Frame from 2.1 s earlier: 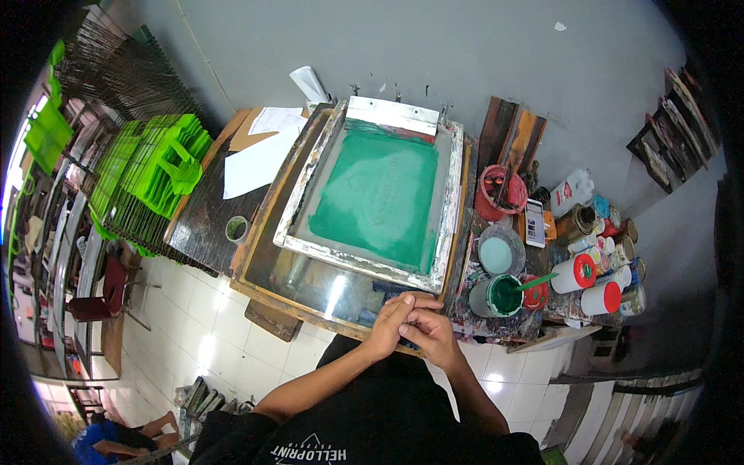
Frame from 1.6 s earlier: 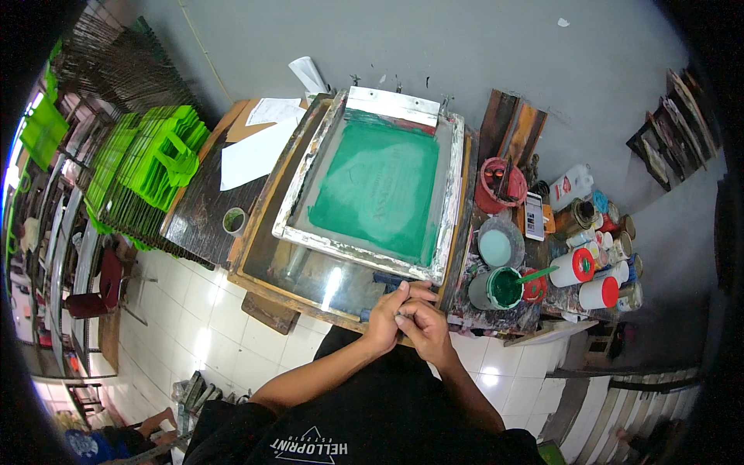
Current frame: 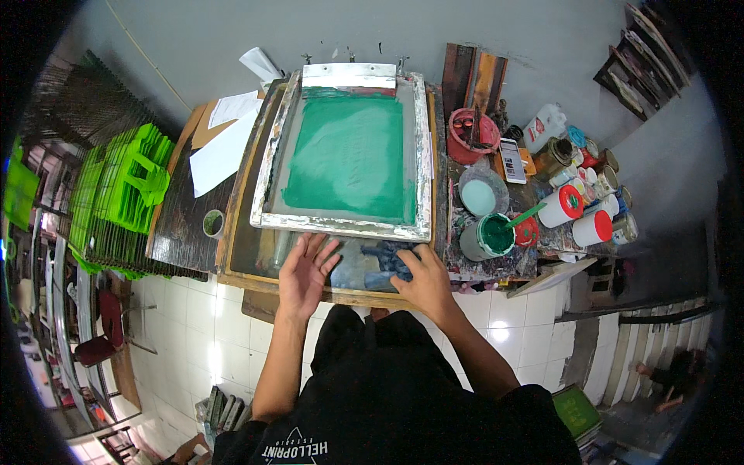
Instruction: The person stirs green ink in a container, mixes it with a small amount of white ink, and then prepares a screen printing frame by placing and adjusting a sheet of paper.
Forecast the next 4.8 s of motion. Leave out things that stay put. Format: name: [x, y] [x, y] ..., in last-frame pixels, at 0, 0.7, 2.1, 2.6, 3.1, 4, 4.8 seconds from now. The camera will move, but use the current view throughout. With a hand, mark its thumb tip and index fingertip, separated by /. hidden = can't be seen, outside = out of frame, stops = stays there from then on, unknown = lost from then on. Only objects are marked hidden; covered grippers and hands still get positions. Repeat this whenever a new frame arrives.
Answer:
dark blue rag: [386, 264] [445, 302] [548, 279] [565, 263] [568, 236] [560, 236] [560, 236]
left hand: [300, 239]/[318, 228] [383, 267]/[391, 257] [276, 258]/[292, 259] [261, 263]/[277, 266] [248, 272]/[264, 271] [263, 261]/[279, 260] [199, 217]/[207, 214]
right hand: [397, 277]/[402, 252] [458, 317]/[453, 292] [538, 282]/[539, 282] [578, 254]/[572, 253] [577, 243]/[579, 241] [598, 260]/[598, 254] [490, 232]/[497, 220]

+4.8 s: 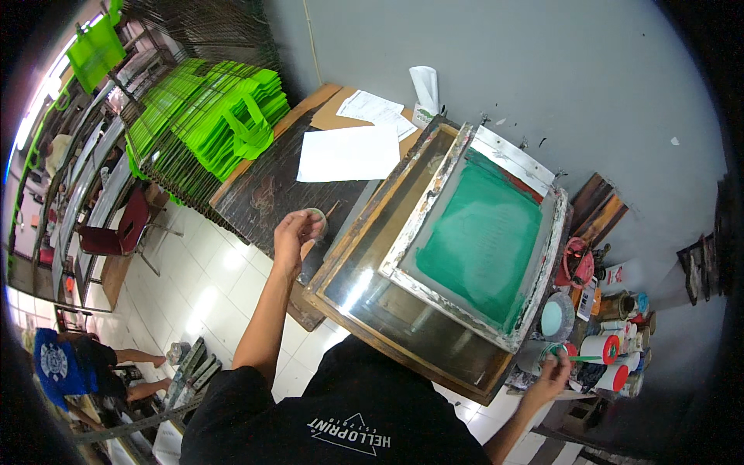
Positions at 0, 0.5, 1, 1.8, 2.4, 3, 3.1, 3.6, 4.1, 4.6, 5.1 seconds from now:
large blank white paper sheet: [349, 155] [349, 155] [351, 151] [259, 150] [390, 209] [477, 259] [485, 265] [494, 251] [494, 254] [494, 259] hidden
screen printing frame with green mesh: [480, 239] [480, 239] [480, 239] [517, 186] [547, 162] [546, 157] [544, 156] [542, 160] [541, 161] [525, 186] [488, 239]
left hand: [305, 213]/[313, 213] [300, 185]/[304, 182] [297, 167]/[302, 168] [201, 104]/[206, 86] [317, 158]/[316, 146] [429, 271]/[433, 234] [434, 279]/[441, 244] [447, 256]/[458, 221] unknown
right hand: [553, 359]/[561, 350] [509, 352]/[531, 348] [502, 349]/[527, 346] [568, 275]/[601, 257] [611, 219]/[638, 203] [611, 219]/[639, 203] [611, 219]/[638, 203] [607, 223]/[635, 206] [608, 226]/[635, 208] [567, 273]/[604, 256] [466, 334]/[505, 322]

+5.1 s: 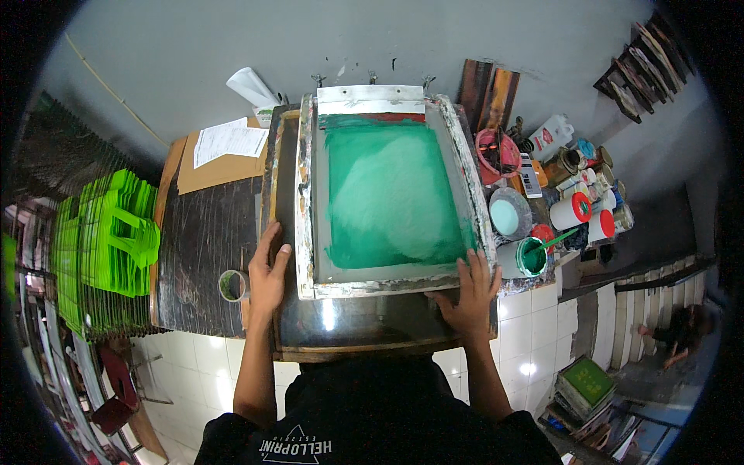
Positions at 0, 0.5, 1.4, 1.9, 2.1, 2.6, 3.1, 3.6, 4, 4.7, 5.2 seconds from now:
metal squeegee with red blade: [371, 102] [371, 102] [371, 102] [371, 102] [371, 102] [371, 102] [371, 102] [371, 102] [371, 102] [371, 102] [355, 104]
left hand: [286, 247]/[276, 224] [298, 246]/[285, 223] [327, 236]/[293, 214] stops
right hand: [430, 293]/[459, 261] [425, 292]/[459, 255] [433, 294]/[464, 256] [441, 288]/[467, 255] [443, 285]/[467, 253] [443, 283]/[468, 252] [447, 281]/[468, 252] [444, 281]/[468, 251] [445, 281]/[468, 251] [450, 276]/[472, 247] [398, 107]/[404, 78]

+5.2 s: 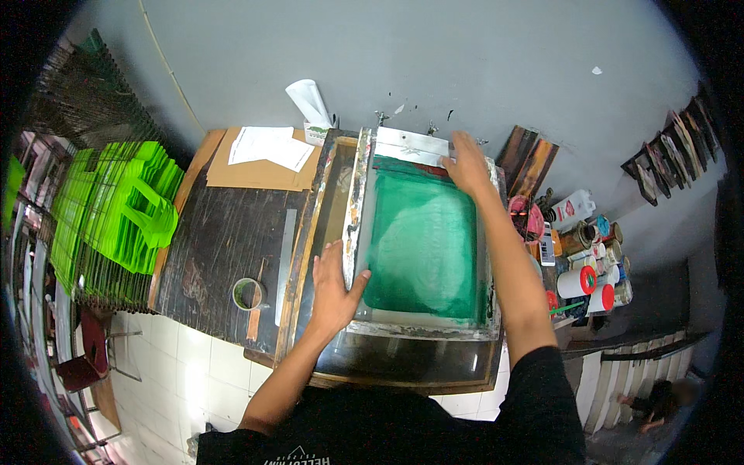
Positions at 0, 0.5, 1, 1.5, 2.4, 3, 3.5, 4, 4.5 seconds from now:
metal squeegee with red blade: [412, 151] [410, 158] [420, 156] [419, 150] [433, 158] stops
left hand: [366, 274]/[337, 243] [362, 276]/[334, 246] [363, 276]/[335, 245] [362, 274]/[333, 245] [364, 273]/[335, 243] [348, 266]/[323, 240] [358, 283]/[327, 253] [362, 282]/[334, 252] [355, 282]/[334, 255]
right hand: [444, 158]/[454, 132] [439, 158]/[439, 148] [450, 154]/[448, 146] [445, 145]/[445, 137] [529, 232]/[535, 218] [501, 320]/[504, 308] stops

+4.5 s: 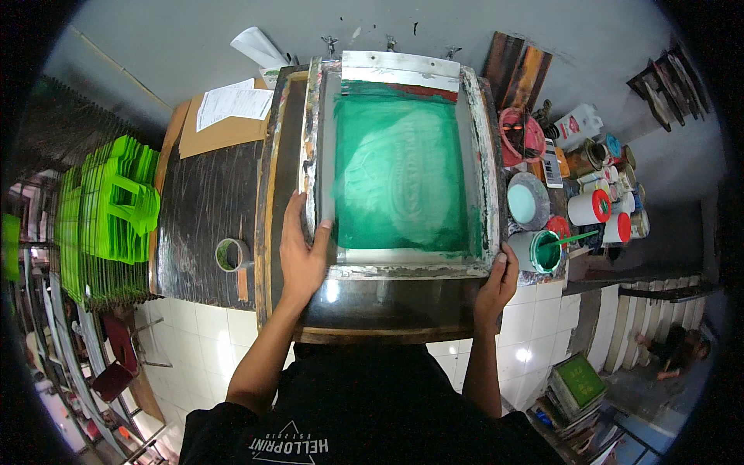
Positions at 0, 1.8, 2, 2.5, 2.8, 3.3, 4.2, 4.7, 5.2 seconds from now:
left hand: [326, 223]/[300, 196] [326, 201]/[299, 169] [329, 190]/[302, 157] [331, 190]/[301, 164] [329, 189]/[301, 165] [333, 191]/[309, 168] [334, 189]/[312, 169] [330, 186]/[310, 169] [327, 187]/[301, 163]

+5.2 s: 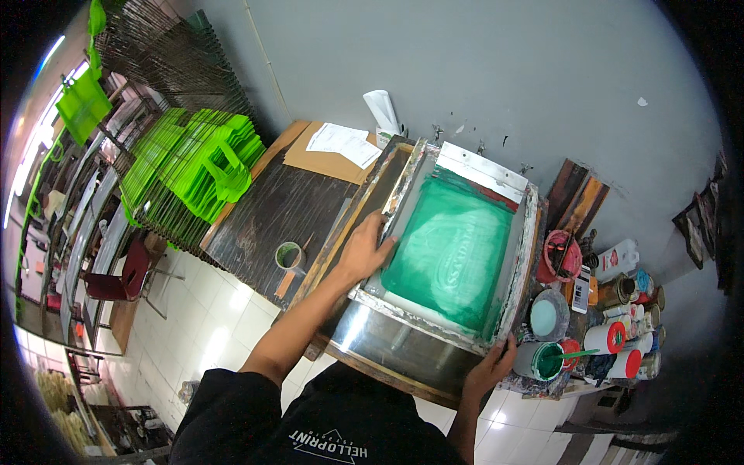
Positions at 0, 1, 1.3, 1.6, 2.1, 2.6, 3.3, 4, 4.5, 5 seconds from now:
printed order form slip: [359, 150] [359, 150] [360, 153] [363, 158] [338, 140] [320, 147] [275, 245] [301, 254] stops
left hand: [394, 238]/[382, 212] [358, 182]/[354, 176] [370, 178]/[361, 163] [371, 180]/[365, 166] [346, 163]/[346, 162] [277, 177]/[279, 173] [275, 183]/[286, 199] [315, 194]/[327, 212] stops
right hand: [503, 343]/[510, 333] [514, 352]/[521, 346] [515, 354]/[521, 348] [514, 357]/[521, 353] [514, 354]/[520, 349] [507, 345]/[513, 338] [512, 339]/[518, 331] stops

